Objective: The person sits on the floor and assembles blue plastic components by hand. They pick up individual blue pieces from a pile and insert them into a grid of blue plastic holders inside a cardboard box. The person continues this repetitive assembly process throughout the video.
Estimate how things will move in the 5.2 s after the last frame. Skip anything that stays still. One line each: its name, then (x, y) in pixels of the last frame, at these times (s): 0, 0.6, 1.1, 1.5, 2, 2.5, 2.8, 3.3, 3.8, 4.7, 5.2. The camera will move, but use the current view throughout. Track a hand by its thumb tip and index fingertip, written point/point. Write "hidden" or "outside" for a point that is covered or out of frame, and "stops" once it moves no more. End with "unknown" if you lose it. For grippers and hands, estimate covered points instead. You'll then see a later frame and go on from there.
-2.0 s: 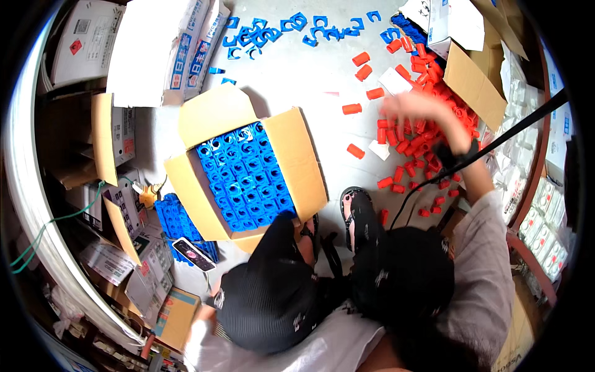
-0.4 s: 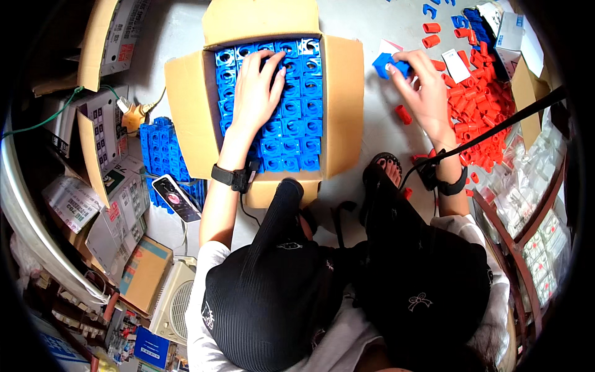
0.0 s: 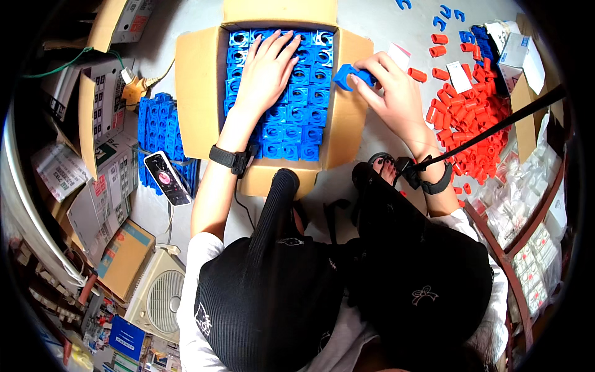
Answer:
blue plastic clip with round hole: (346, 77) (353, 76) (320, 104) (326, 103) (326, 104) (330, 102) (322, 105) (323, 110) (326, 107) (293, 94) (241, 60)
blue plastic clip with round hole: (364, 79) (368, 88) (349, 100) (355, 102) (361, 104) (356, 107) (354, 113) (346, 111) (350, 107) (342, 100) (339, 103)
left hand: (301, 58)/(302, 34) (305, 83)/(328, 81) (309, 84)/(324, 85) (318, 82)/(332, 84) (330, 90)/(337, 95) (310, 83)/(334, 89) (303, 83)/(323, 89) (309, 90)/(322, 91) (326, 111)/(322, 88) (276, 89)/(281, 76) (234, 64)/(238, 53)
right hand: (355, 80)/(360, 71) (357, 95)/(354, 75) (340, 114)/(337, 97) (343, 110)/(339, 87) (334, 116)/(336, 90) (336, 122)/(324, 86) (338, 124)/(325, 92) (324, 127)/(323, 94) (329, 125)/(324, 93) (320, 114)/(322, 85) (319, 114)/(319, 89)

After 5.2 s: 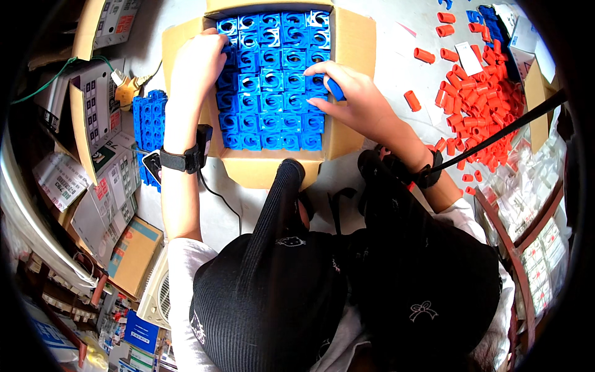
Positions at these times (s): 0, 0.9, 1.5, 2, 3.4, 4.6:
blue plastic clip with round hole: (227, 50) (224, 54) (226, 61) (234, 60) (223, 61) (223, 61)
blue plastic clip with round hole: (335, 89) (330, 94) (330, 91) (358, 61) outside (320, 72)
left hand: (220, 55)/(223, 43) (214, 55)/(218, 44) (217, 61)/(221, 55) (225, 61)/(230, 51) (318, 70)/(329, 68) (297, 59)/(317, 55)
right hand: (314, 103)/(311, 75) (310, 105)/(307, 82) (312, 99)/(313, 77) (345, 70)/(335, 39) outside (332, 93)/(336, 72)

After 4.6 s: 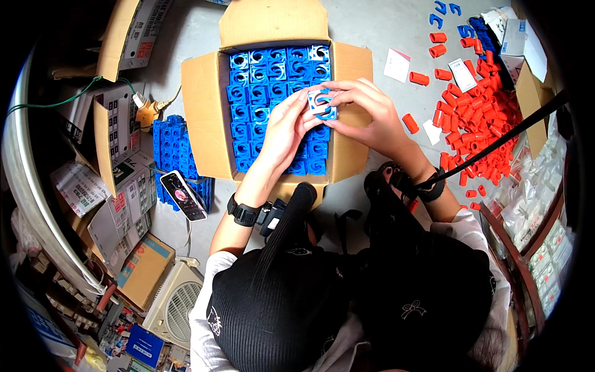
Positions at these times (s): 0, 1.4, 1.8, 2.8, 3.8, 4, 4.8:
blue plastic clip with round hole: (322, 103) (326, 114) (254, 73) (256, 74) hidden hidden hidden
blue plastic clip with round hole: (436, 20) (436, 20) (436, 20) (429, 29) (298, 60) (297, 59) (302, 52)
left hand: (302, 92)/(319, 87) (317, 115)/(320, 101) (247, 67)/(245, 54) (256, 73)/(257, 60) (293, 74)/(290, 63) stops
right hand: (333, 122)/(334, 102) (329, 127)/(330, 99) (330, 115)/(333, 84) (420, 26)/(422, 18) (300, 65)/(294, 53) (300, 64)/(296, 54) (308, 60)/(308, 55)

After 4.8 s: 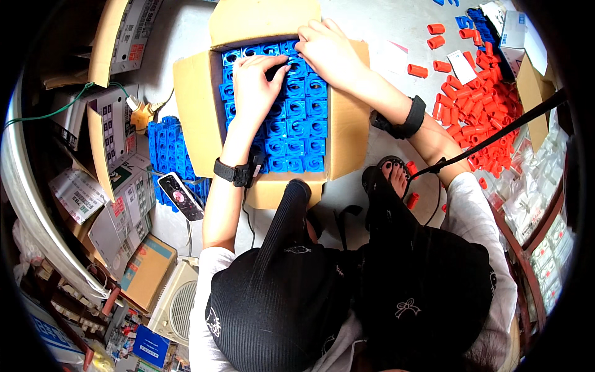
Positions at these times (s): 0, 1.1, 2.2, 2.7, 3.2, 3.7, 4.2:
blue plastic clip with round hole: hidden outside (270, 52) (270, 46) (269, 49) (276, 46) (276, 46)
left hand: (289, 67)/(284, 59) (287, 68)/(282, 60) (264, 69)/(256, 60) (264, 70)/(258, 59) (265, 70)/(257, 53) (265, 67)/(258, 57) (259, 68)/(252, 60)
right hand: (302, 55)/(302, 49) outside (277, 65)/(275, 52) (279, 59)/(279, 51) (281, 61)/(282, 58) outside outside

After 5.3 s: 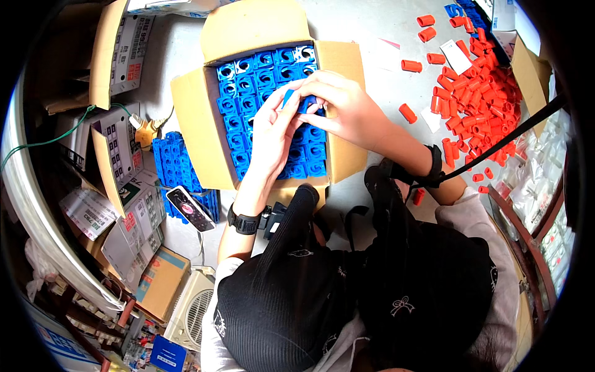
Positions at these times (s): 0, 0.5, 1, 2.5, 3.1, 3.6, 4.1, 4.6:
blue plastic clip with round hole: (290, 99) (299, 117) (294, 108) (301, 113) (217, 85) (227, 88) hidden hidden
blue plastic clip with round hole: (308, 102) (315, 96) (316, 100) (314, 116) (224, 88) (231, 91) hidden hidden
left hand: (290, 96)/(300, 80) (284, 98)/(302, 86) (281, 94)/(296, 83) (307, 115)/(297, 98) (214, 83)/(214, 73) (222, 87)/(224, 75) (239, 86)/(238, 74) (243, 88)/(237, 76)
right hand: (307, 119)/(293, 94) (311, 113)/(305, 66) (321, 112)/(307, 90) (318, 131)/(306, 103) (314, 121)/(298, 93) (313, 122)/(297, 98) (321, 111)/(309, 87) outside

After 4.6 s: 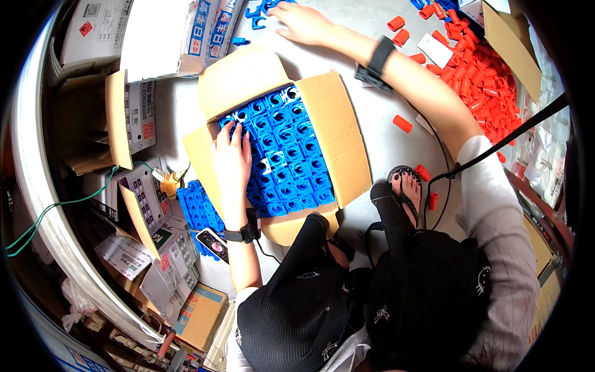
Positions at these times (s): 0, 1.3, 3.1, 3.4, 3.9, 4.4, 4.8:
blue plastic clip with round hole: (271, 7) (242, 114) (242, 121) (245, 131) (229, 129) (225, 120) (223, 124)
left hand: (246, 135)/(238, 125) (239, 116)/(232, 113) (248, 131)/(235, 112) (234, 133)/(227, 125) (230, 123)/(220, 119) (220, 126)/(216, 129) (222, 126)/(212, 125)
right hand: (271, 28)/(263, 15) (261, 109)/(252, 94) (257, 119)/(243, 114) (273, 133)/(258, 122) (273, 141)/(267, 131) (277, 139)/(273, 131) (280, 141)/(273, 135)

